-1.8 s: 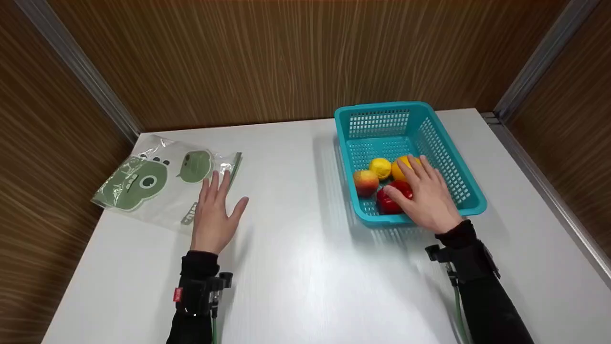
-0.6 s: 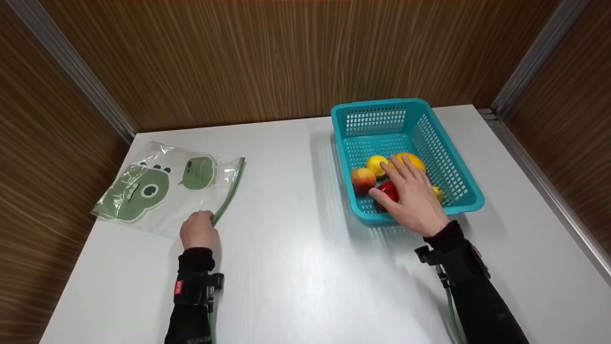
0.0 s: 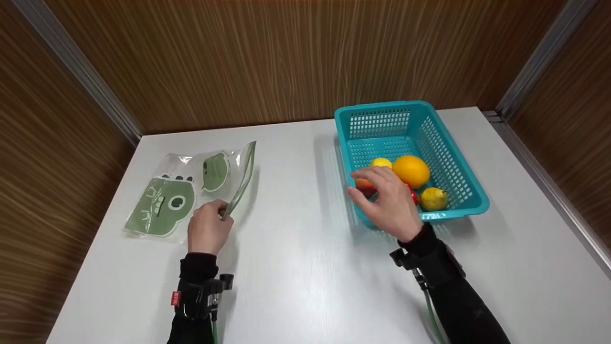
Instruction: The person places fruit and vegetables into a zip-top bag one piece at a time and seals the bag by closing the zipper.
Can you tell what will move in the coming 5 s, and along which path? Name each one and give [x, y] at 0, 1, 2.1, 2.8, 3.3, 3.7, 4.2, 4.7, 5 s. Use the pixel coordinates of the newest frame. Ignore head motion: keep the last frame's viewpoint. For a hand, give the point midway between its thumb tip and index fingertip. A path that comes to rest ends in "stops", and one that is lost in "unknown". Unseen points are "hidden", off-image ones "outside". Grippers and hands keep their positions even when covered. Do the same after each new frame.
clear zip-top bag with green cartoon print: [191, 193] [243, 191] [249, 188] [248, 184] [245, 183] [243, 184] [240, 186] [243, 185] [244, 183]
left hand: [234, 211] [271, 228] [279, 214] [254, 197] [224, 187] [240, 191] [230, 189] [241, 191] [241, 191]
right hand: [353, 181] [292, 185] [296, 189] [294, 192] [293, 205] [293, 206] [297, 215] [290, 213] [295, 206]

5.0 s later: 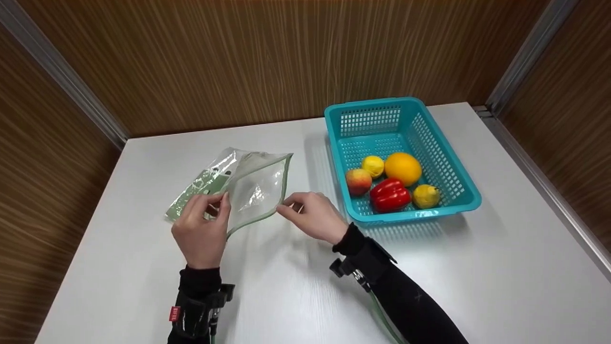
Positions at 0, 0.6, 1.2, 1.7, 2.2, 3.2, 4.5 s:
clear zip-top bag with green cartoon print: [232, 186] [231, 186] [231, 186] [233, 189] [233, 190] [234, 189] [245, 190]
red bell pepper: [390, 195] [390, 195] [390, 195] [387, 196] [389, 196] [375, 177] [277, 207]
left hand: [229, 195] [230, 194] [232, 194] [236, 197] [237, 198] [238, 199] [252, 203]
right hand: [285, 208] [338, 175] [382, 175] [382, 193] [387, 196] [374, 176] [277, 204]

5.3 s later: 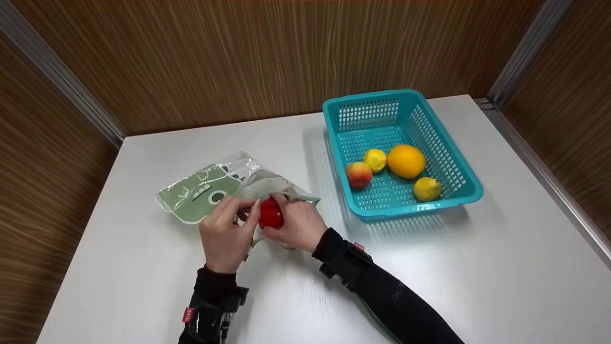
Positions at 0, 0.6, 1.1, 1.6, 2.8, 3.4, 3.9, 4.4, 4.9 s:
red bell pepper: [271, 212] [268, 216] [262, 215] [260, 206] stops
yellow pear: [428, 189] [428, 189] [428, 189] [428, 189] [428, 189] [426, 188] [418, 190] [411, 168] [392, 162]
left hand: [262, 201] [266, 204] [263, 201] [255, 198] [249, 197] stops
right hand: [272, 210] [270, 212] [266, 215] [285, 222] [412, 162] [417, 184] [413, 194] [407, 169] [388, 161]

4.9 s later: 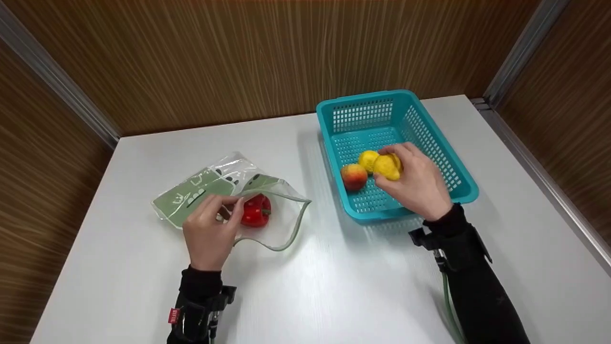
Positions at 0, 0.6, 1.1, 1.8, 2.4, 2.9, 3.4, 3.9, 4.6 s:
yellow pear: [387, 167] [340, 195] [302, 221] [279, 230] [260, 219] [258, 217] [260, 212] [258, 212] [264, 216]
right hand: [383, 163] [335, 191] [296, 218] [275, 227] [258, 214] [258, 210] [262, 206] [261, 221] [298, 194]

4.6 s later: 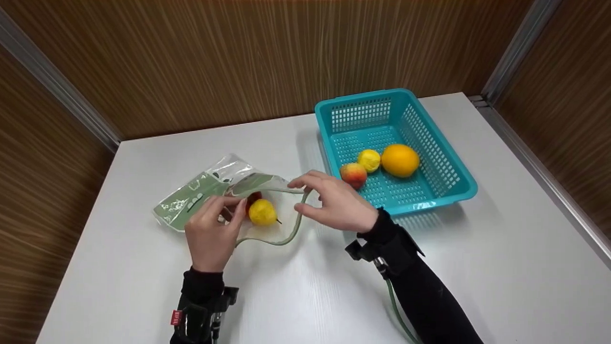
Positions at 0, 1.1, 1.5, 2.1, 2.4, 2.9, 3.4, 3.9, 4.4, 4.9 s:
red-yellow peach: [353, 175] [352, 176] [355, 180] [362, 193] [362, 189] [360, 177] [350, 175] [323, 198] [299, 221] [282, 227]
right hand: [298, 194] [353, 173] [356, 180] [362, 194] [364, 190] [360, 177] [345, 172] [317, 195] [294, 219] [279, 226]

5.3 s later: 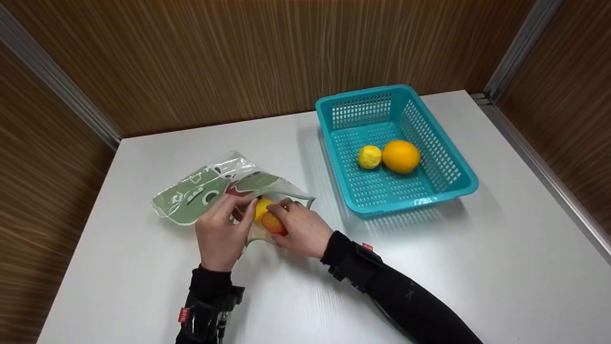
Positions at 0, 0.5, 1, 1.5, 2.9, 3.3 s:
red-yellow peach: [274, 222] [266, 217] [258, 214] [258, 213] [263, 208] [263, 208]
right hand: [275, 220] [265, 213] [260, 216] [259, 210] [315, 195] [344, 161]

